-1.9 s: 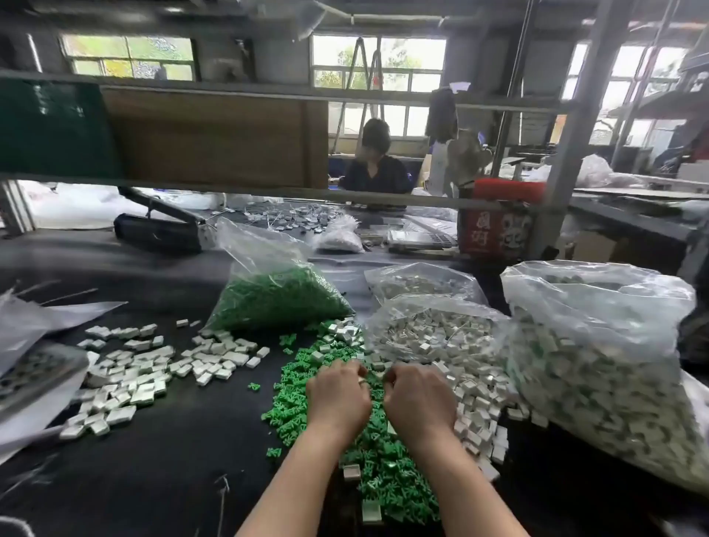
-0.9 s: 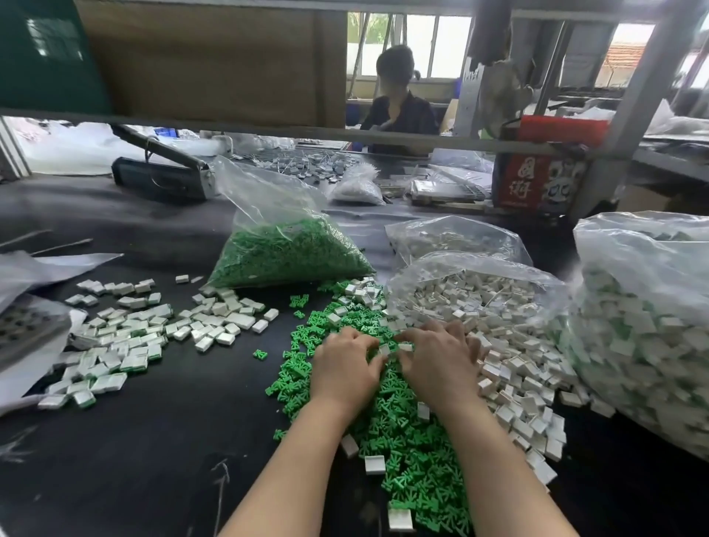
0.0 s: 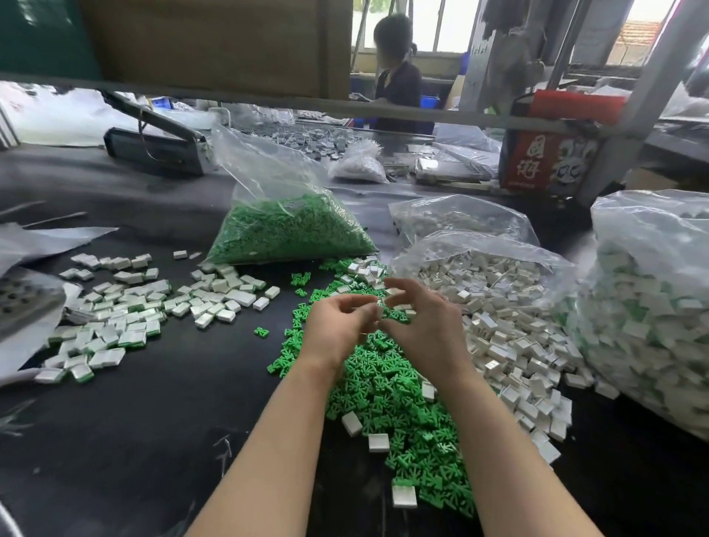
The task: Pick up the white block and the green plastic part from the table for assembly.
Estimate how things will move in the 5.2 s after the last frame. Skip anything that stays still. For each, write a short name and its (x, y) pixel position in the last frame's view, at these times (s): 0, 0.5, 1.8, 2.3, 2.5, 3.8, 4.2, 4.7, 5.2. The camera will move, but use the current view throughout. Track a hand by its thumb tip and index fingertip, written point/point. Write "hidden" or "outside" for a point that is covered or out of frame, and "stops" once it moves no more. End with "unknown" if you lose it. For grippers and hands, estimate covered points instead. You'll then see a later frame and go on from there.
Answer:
green plastic clip: hidden hidden (396, 281) (390, 283) (390, 285) (386, 295) stops
left hand: (378, 307)/(379, 302) (375, 302)/(372, 294) (375, 287)/(377, 284) (384, 287)/(385, 285) (385, 288)/(384, 286) (380, 295)/(383, 293) (383, 295)/(385, 290) stops
right hand: (377, 313)/(382, 281) (374, 335)/(374, 329) (398, 284)/(397, 277) (396, 285)/(396, 282) (395, 284)/(395, 283) (391, 295)/(388, 319) (392, 294)/(389, 318) (393, 294)/(382, 315) (398, 293)/(380, 311)

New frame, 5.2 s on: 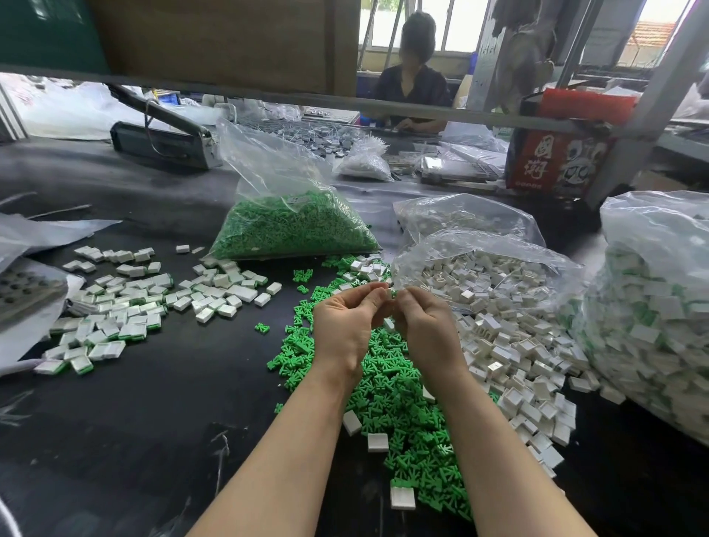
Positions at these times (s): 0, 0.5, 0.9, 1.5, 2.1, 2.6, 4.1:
right hand: (401, 291)/(382, 310) (403, 289)/(385, 306) (401, 291)/(386, 310) (410, 292)/(401, 317) (405, 288)/(390, 310) (399, 293)/(387, 311) (398, 300)/(394, 289)

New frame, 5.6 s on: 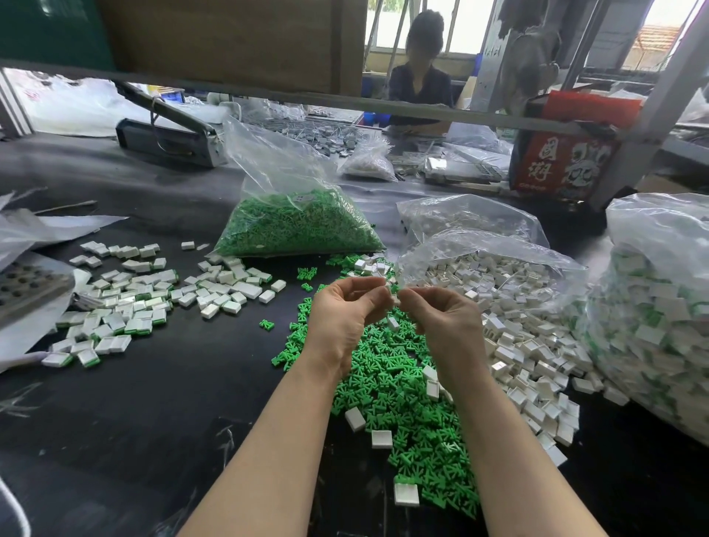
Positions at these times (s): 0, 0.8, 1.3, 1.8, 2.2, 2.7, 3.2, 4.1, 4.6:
left hand: (390, 290)/(385, 283) (387, 297)/(387, 288) (391, 303)/(391, 294) (392, 300)/(390, 295) (392, 299)/(396, 295) (393, 299)/(397, 296) (391, 291)/(397, 312) (391, 305)/(385, 329) (389, 308)/(378, 331)
right hand: (402, 293)/(403, 293) (395, 300)/(398, 308) (393, 307)/(396, 312) (398, 297)/(399, 295) (402, 292)/(400, 299) (402, 291)/(401, 303) (405, 293)/(398, 314) (395, 307)/(391, 324) (392, 310)/(391, 327)

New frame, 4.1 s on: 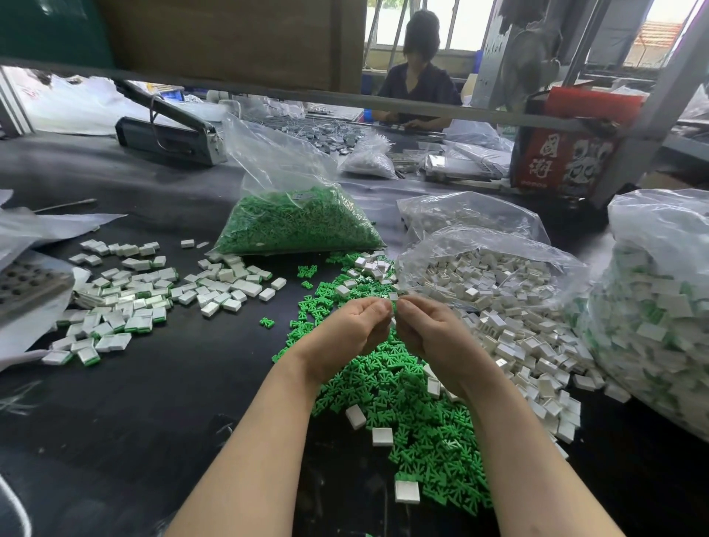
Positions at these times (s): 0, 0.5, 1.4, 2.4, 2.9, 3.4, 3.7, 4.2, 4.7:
left hand: (392, 303)/(386, 326) (390, 305)/(379, 328) (387, 298)/(378, 322) (387, 298)/(382, 322) (391, 299)/(389, 326) (396, 291)/(403, 310) (395, 294)/(405, 312) (400, 303)/(405, 304) (403, 307)/(411, 299)
right hand: (395, 304)/(392, 322) (393, 308)/(391, 325) (399, 296)/(407, 320) (392, 297)/(388, 319) (391, 302)/(387, 321) (402, 288)/(391, 305) (406, 286)/(404, 308) (402, 291)/(404, 317) (404, 288)/(388, 310)

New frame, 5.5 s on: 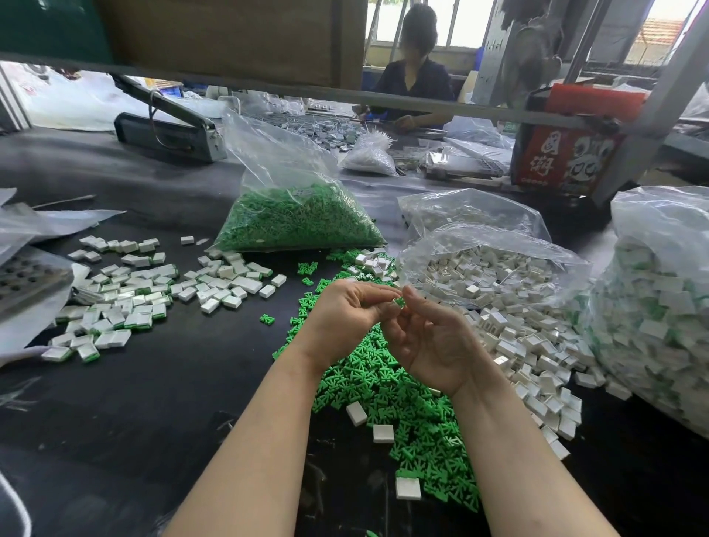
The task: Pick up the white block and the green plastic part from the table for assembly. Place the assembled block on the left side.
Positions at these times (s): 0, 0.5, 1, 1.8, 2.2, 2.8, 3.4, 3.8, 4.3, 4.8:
green plastic clip: (400, 300) (399, 301) (398, 300) (397, 301) (389, 347) (374, 426) (351, 483) stops
left hand: (397, 306)/(409, 297) (394, 307)/(406, 297) (393, 306)/(406, 293) (393, 307)/(408, 294) (394, 319)/(406, 311) (372, 306)/(373, 311) (370, 306)/(371, 312) (371, 305)/(371, 311) (367, 307)/(369, 313) (367, 311)/(367, 303)
right hand: (398, 289)/(385, 300) (396, 292)/(388, 305) (395, 290)/(385, 303) (393, 292)/(381, 303) (392, 309)/(386, 322) (366, 417)/(356, 413) (364, 393)/(362, 389) (366, 390)/(371, 371) (366, 362)/(368, 360) (405, 326)/(407, 325)

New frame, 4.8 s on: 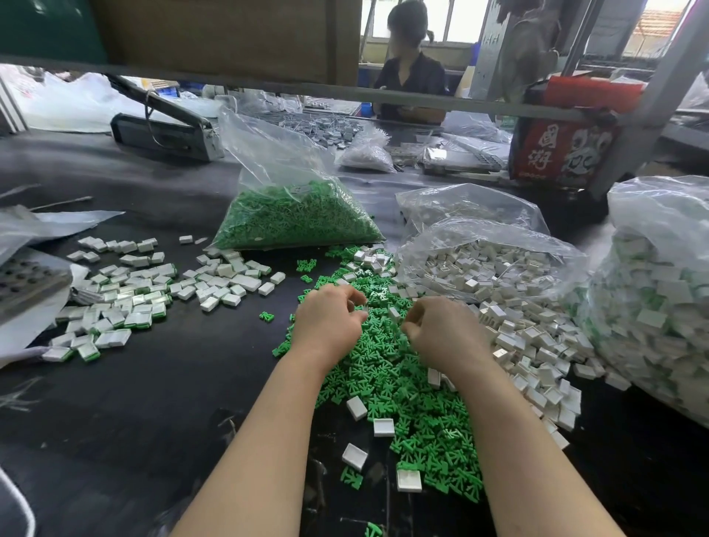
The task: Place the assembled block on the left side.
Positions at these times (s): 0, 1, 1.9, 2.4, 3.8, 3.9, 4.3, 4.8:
left hand: (366, 306)/(365, 299) (407, 290)/(407, 296) (391, 297)/(380, 265) (379, 273)/(379, 264) (389, 269)/(391, 260) (392, 270)/(393, 260) (392, 270)/(393, 260) (401, 272)/(401, 266)
right hand: (404, 321)/(406, 320) (403, 289)/(404, 273) (389, 324)/(389, 322) (378, 325)/(372, 325) (406, 262)/(404, 259) (405, 260)/(405, 259) (400, 262)/(403, 260) (402, 268)/(404, 266)

